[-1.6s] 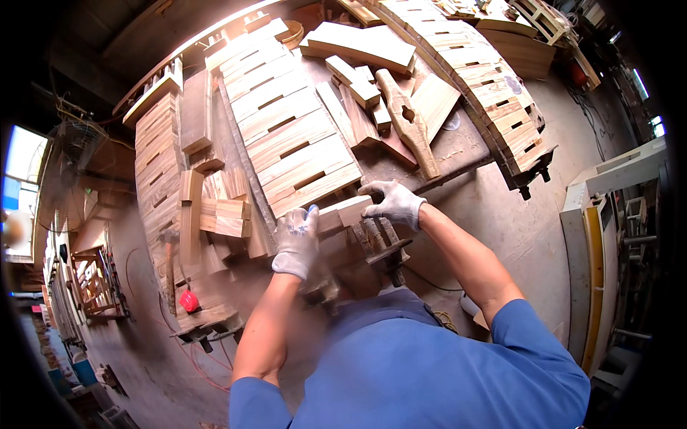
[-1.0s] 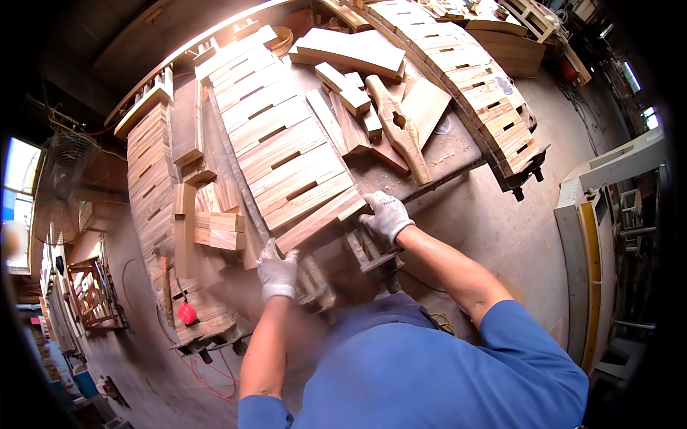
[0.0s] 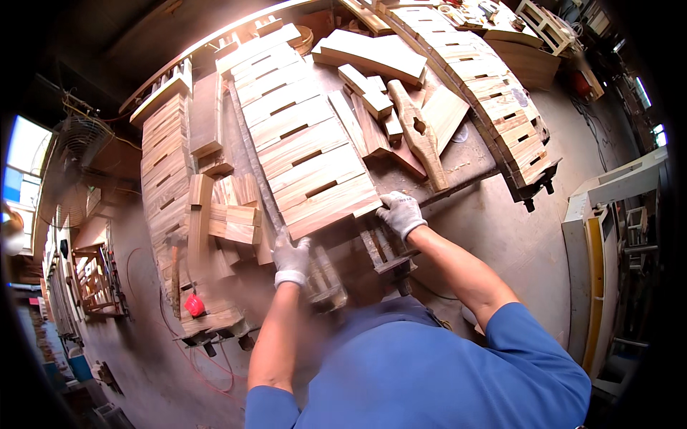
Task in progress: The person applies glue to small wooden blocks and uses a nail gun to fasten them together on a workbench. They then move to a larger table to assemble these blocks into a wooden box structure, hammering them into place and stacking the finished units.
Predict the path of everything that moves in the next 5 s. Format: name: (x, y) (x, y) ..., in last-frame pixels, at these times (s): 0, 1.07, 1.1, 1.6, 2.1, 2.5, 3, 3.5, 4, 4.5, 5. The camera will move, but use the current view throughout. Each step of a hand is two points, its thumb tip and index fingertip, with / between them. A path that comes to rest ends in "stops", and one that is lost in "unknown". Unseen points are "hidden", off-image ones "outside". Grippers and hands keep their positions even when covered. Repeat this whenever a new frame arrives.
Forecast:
notched wooden block: (199, 222) (280, 240) (284, 241) (354, 263) (343, 239) (342, 238) (342, 233) stops
notched wooden block: (233, 231) (233, 231) (233, 231) (233, 231) (233, 231) (233, 231) (233, 231) (233, 231) (209, 232) (225, 258) (325, 242)
left hand: (307, 239)/(284, 227) (314, 259)/(296, 242) (321, 261)/(304, 244) (318, 282)/(306, 250) (315, 257)/(298, 255) (321, 263)/(298, 254) (314, 257)/(295, 248) (299, 263)/(285, 250) (266, 233)/(222, 219) (255, 265)/(214, 248) (364, 295)/(328, 258)
right hand: (378, 211)/(383, 204) (326, 283)/(323, 237) (329, 282)/(326, 237) (391, 250)/(382, 246) (377, 227)/(385, 224) (377, 235)/(389, 221) (379, 229)/(384, 217) (392, 234)/(399, 221) (393, 240)/(398, 227) (390, 238)/(395, 227) (352, 276)/(348, 250)

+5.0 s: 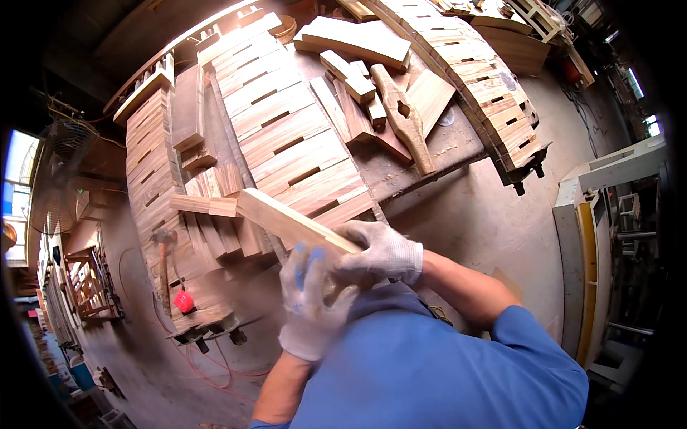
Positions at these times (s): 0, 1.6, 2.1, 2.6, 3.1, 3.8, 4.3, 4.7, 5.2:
notched wooden block: (302, 228) (334, 234) stops
notched wooden block: (205, 205) (205, 205) (205, 205) (205, 205) (206, 204) (337, 249) stops
left hand: (351, 283)/(310, 246) (298, 264)/(292, 260) (295, 264)/(290, 262) (266, 240)/(254, 238) (227, 201)/(227, 204) (301, 256)/(303, 246) (302, 265)/(295, 266) (302, 264)/(294, 267) (300, 256)/(292, 259)
right hand: (337, 263)/(333, 237) (382, 227)/(386, 222) (380, 230)/(385, 223) (388, 227)/(396, 210) (393, 213)/(400, 197) (377, 218)/(382, 215) (372, 233)/(388, 229) stops

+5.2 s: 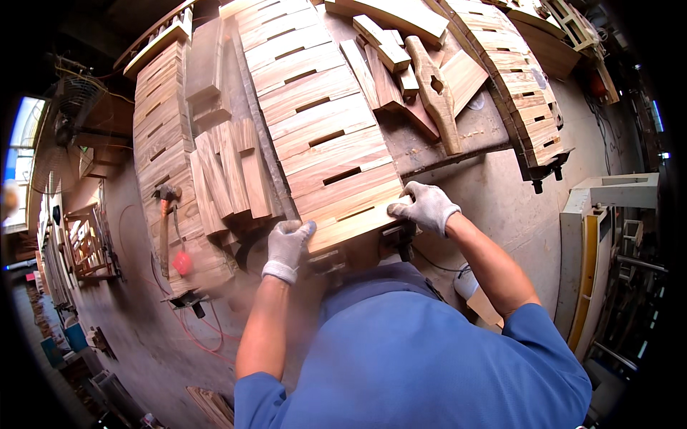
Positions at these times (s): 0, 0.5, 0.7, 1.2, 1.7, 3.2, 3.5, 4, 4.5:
notched wooden block: (356, 223) (358, 224) (358, 224) (359, 224) (359, 224) (359, 225) (377, 225) stops
wooden wrench handle with center hole: (436, 87) (436, 87) (436, 87) (436, 87) (436, 87) (436, 87) (437, 89) (434, 89) (475, 146)
left hand: (311, 223)/(302, 226) (322, 241)/(309, 223) (322, 241)/(309, 223) (318, 243)/(305, 226) (321, 241)/(309, 233) (309, 234)/(307, 234) (306, 235)/(301, 231) (304, 239)/(300, 235) (309, 231)/(305, 228)
right hand: (390, 210)/(407, 202) (394, 215)/(410, 198) (394, 216)/(409, 200) (395, 219)/(413, 200) (398, 218)/(412, 210) (401, 208)/(409, 207) (436, 150)/(446, 141) (436, 134)/(452, 124) (449, 211)/(459, 203)

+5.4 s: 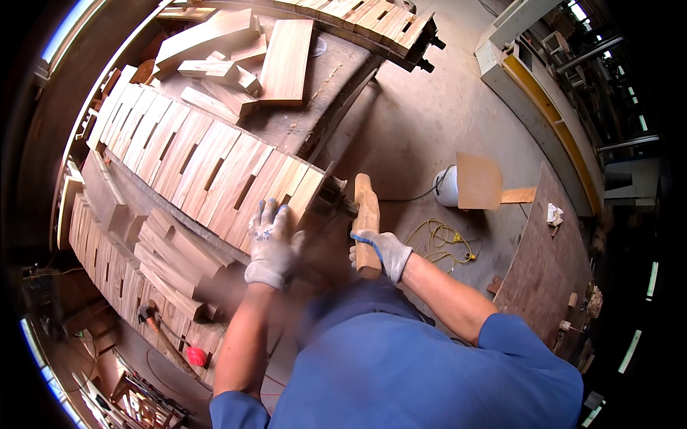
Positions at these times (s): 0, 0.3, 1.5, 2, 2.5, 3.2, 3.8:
wooden wrench handle with center hole: (367, 223) (370, 222) (356, 210) (363, 190) (351, 221) (357, 203) (356, 204)
right hand: (354, 233)/(355, 239) (361, 224)/(359, 235) (376, 184)/(368, 201) (383, 157)/(392, 136) (364, 165)/(367, 158) (334, 266)/(330, 269) (336, 265)/(339, 265)

